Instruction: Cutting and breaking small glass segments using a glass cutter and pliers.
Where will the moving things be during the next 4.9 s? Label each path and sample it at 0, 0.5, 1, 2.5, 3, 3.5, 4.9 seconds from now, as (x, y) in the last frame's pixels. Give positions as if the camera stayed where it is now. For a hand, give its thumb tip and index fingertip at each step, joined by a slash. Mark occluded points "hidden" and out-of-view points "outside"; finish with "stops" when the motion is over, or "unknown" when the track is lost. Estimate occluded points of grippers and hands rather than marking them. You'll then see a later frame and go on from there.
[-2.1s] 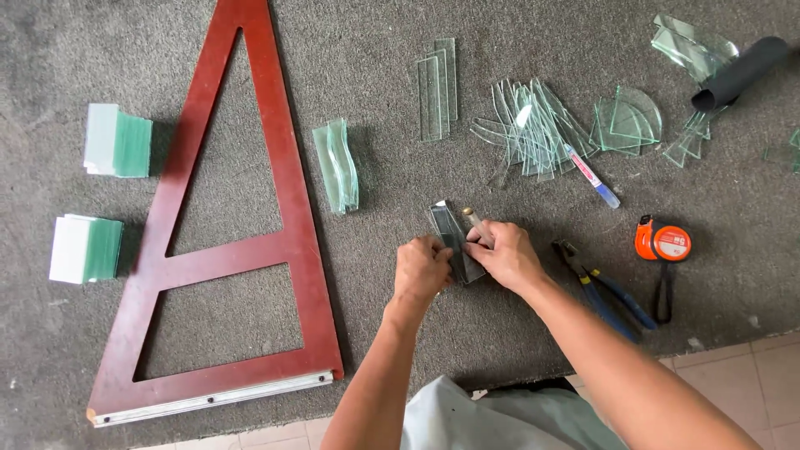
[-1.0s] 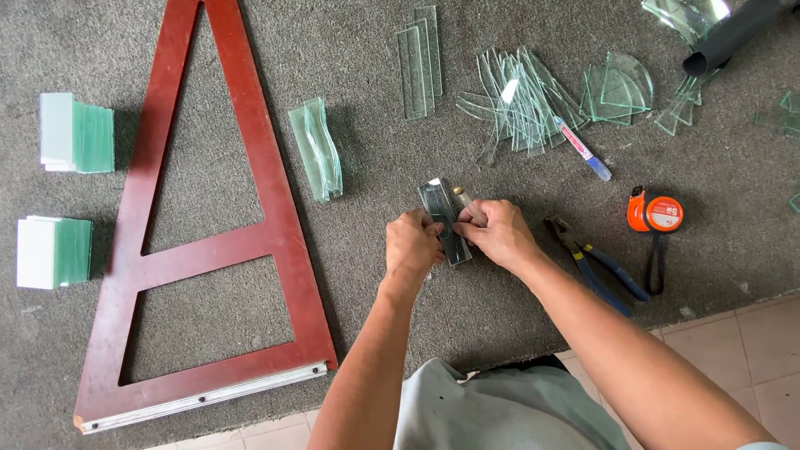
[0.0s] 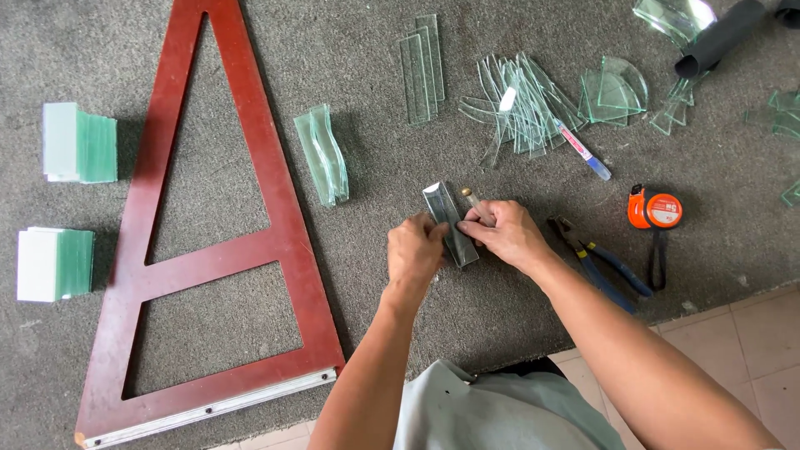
glass cutter with brass end: (476, 205) (579, 239) (533, 196) (499, 188) (496, 188) (494, 184) (495, 197)
small clear glass strip: (450, 225) (447, 194) stops
left hand: (441, 229)/(435, 240) (452, 235)/(439, 188) (458, 244)/(447, 192) (462, 246)/(448, 189) (462, 243)/(448, 185) (462, 240)/(448, 183) (464, 232)/(449, 173)
right hand: (468, 227)/(470, 229) (550, 233)/(546, 229) (499, 190)/(495, 184) (467, 175)/(474, 173) (467, 171)/(471, 177) (467, 170)/(472, 176) (468, 179)/(473, 192)

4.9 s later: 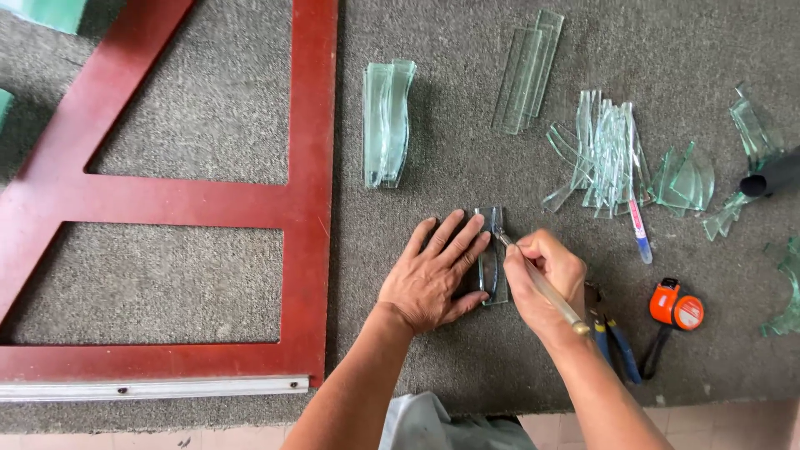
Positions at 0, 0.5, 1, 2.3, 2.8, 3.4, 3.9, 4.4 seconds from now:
glass cutter with brass end: (544, 283) (553, 302) (558, 315) (556, 364) (573, 334) (616, 384) outside (624, 416)
small clear glass strip: (492, 255) (492, 255) (492, 255) (492, 255) (455, 240) (456, 281) (477, 355) (474, 353)
left hand: (485, 298)/(489, 231) (483, 299)/(488, 232) (480, 297)/(486, 233) (483, 281)/(479, 218) (465, 265)/(431, 250) (454, 300)/(455, 298) (437, 316)/(438, 328) (452, 331)/(449, 346)
right hand: (517, 250)/(520, 268) (518, 267)/(527, 284) (522, 280)/(529, 298) (506, 322)/(511, 331) (537, 338)/(551, 317) (489, 322)/(495, 289) (555, 373)/(531, 357) (548, 321)/(516, 331)

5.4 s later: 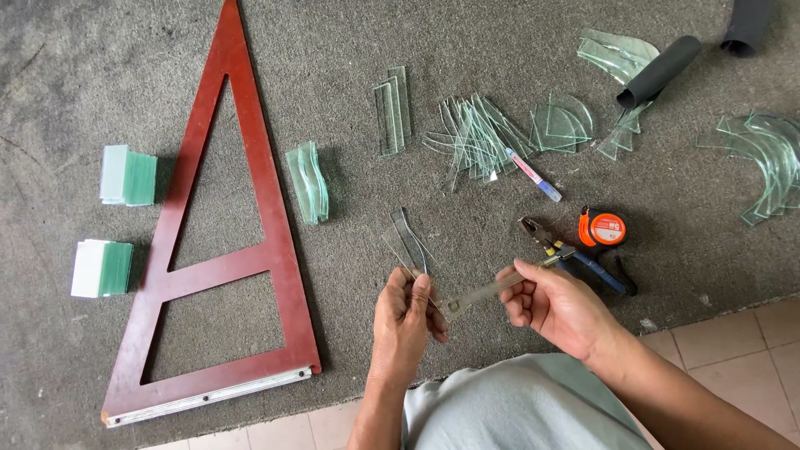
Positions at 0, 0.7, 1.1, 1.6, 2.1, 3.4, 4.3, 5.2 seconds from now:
glass cutter with brass end: (506, 283) (502, 220) stops
blue-handled pliers: (569, 254) (569, 254) (577, 227) (577, 283) (480, 389) (491, 356) (494, 360) (533, 183)
small clear glass strip: (410, 262) (434, 304) (439, 304) (448, 303) (453, 315) (498, 288) (485, 282) (413, 285)
thin curved glass offcut: hidden hidden hidden hidden hidden hidden (473, 315) (506, 156)
left hand: (424, 279)/(430, 291) (431, 314)/(431, 316) (436, 317)/(426, 319) (435, 311)/(429, 312) (451, 320)/(420, 306) (498, 258)/(488, 226) (474, 255)/(468, 226) (424, 287)/(408, 283)
right hand: (522, 265)/(502, 278) (516, 235)/(533, 242) (585, 256)/(586, 234) (559, 305)/(562, 300) (479, 414)/(480, 385) (502, 383)/(487, 367) (507, 385)/(499, 375) (565, 198)/(561, 203)

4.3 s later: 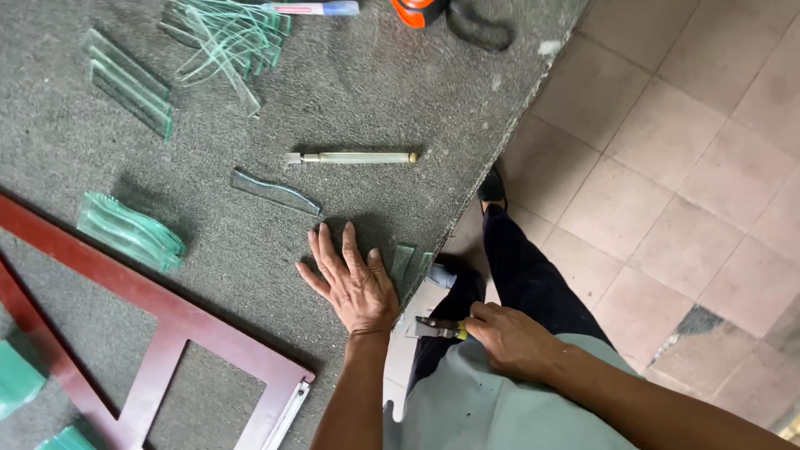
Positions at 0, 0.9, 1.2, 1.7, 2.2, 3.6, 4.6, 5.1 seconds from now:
glass cutter with brass end: (352, 157) (352, 157) (352, 157) (352, 157) (352, 157) (385, 276) (373, 284) (333, 251)
blue-handled pliers: (460, 330) (359, 153) (362, 159) (409, 230) (408, 231) (396, 243) stops
small clear glass strip: (401, 273) (341, 312) (359, 356) (184, 343) (109, 262) hidden hidden hidden
small clear glass strip: (129, 101) (129, 101) (129, 101) (129, 101) (129, 101) (138, 160) (312, 309) (307, 286)
thin curved glass offcut: (419, 294) (329, 131) (323, 142) hidden hidden hidden hidden hidden
left hand: (374, 251)/(348, 226) (351, 308)/(335, 312) (351, 355)/(349, 347) (197, 345)/(187, 338) (124, 266)/(97, 269) (216, 162)/(168, 170) (337, 313)/(327, 319) (313, 282)/(310, 284)
right hand: (485, 342)/(474, 336) (417, 142)/(419, 149) (399, 155)/(410, 147) (451, 232)/(446, 219) (446, 236)/(443, 222) (396, 292)/(383, 275) (388, 302)/(394, 296) (349, 280)/(352, 273)

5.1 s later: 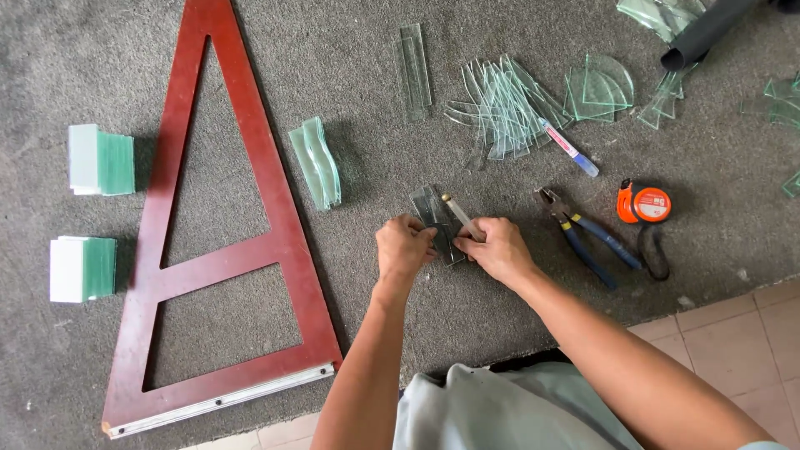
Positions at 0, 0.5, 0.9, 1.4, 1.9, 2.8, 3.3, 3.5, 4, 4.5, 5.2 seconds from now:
glass cutter with brass end: (462, 216) (469, 213) (472, 212) (471, 215) (554, 198) (567, 233) (538, 175) (528, 175) (518, 176) stops
small clear glass strip: (438, 228) (439, 221) (439, 219) (435, 220) (444, 191) stops
left hand: (432, 232)/(425, 233) (431, 225)/(425, 228) (432, 223)/(427, 228) (431, 225)/(424, 228) (442, 232)/(428, 197) (449, 244)/(444, 193) (452, 246)/(447, 193) (450, 247)/(446, 194) (448, 245)/(443, 195) (445, 243)/(448, 194) (441, 233)/(445, 187)
right hand: (459, 246)/(461, 243) (458, 238)/(459, 239) (459, 237)/(462, 240) (457, 239)/(459, 243) (519, 189)/(506, 216) (511, 220)/(510, 212) (468, 167)/(471, 166) (461, 160)/(464, 163) (452, 160)/(457, 163) (460, 163)/(462, 166) (458, 157)/(460, 167)

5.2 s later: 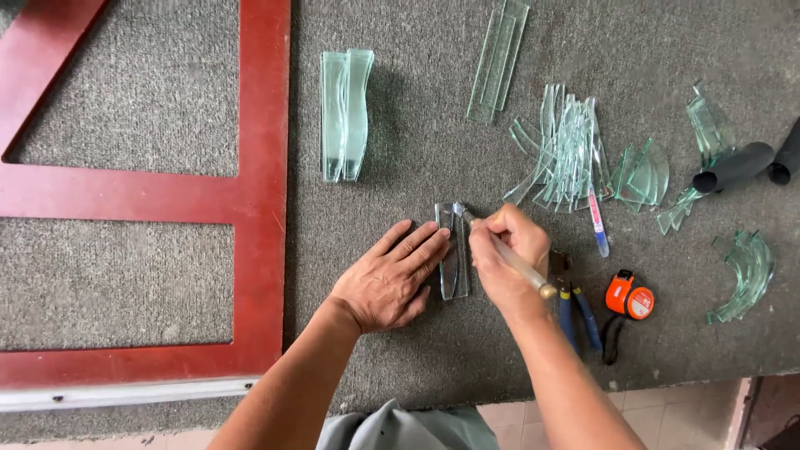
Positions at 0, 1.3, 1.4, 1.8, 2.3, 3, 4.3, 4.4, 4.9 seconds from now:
glass cutter with brass end: (505, 251) (504, 251) (503, 252) (516, 248) (516, 250) (511, 261) (524, 282) (522, 287) (523, 299)
left hand: (424, 291)/(446, 242) (430, 293)/(448, 241) (427, 289)/(448, 243) (429, 284)/(454, 238) (428, 285)/(455, 239) (424, 283)/(456, 239) (425, 276)/(457, 234) stops
right hand: (480, 223)/(480, 236) (470, 224)/(480, 243) (479, 223)/(479, 238) (489, 221)/(491, 234) (493, 223)/(493, 233) (485, 226)/(484, 239) (494, 254)/(503, 270) (493, 256)/(505, 276) (493, 265)/(508, 286)

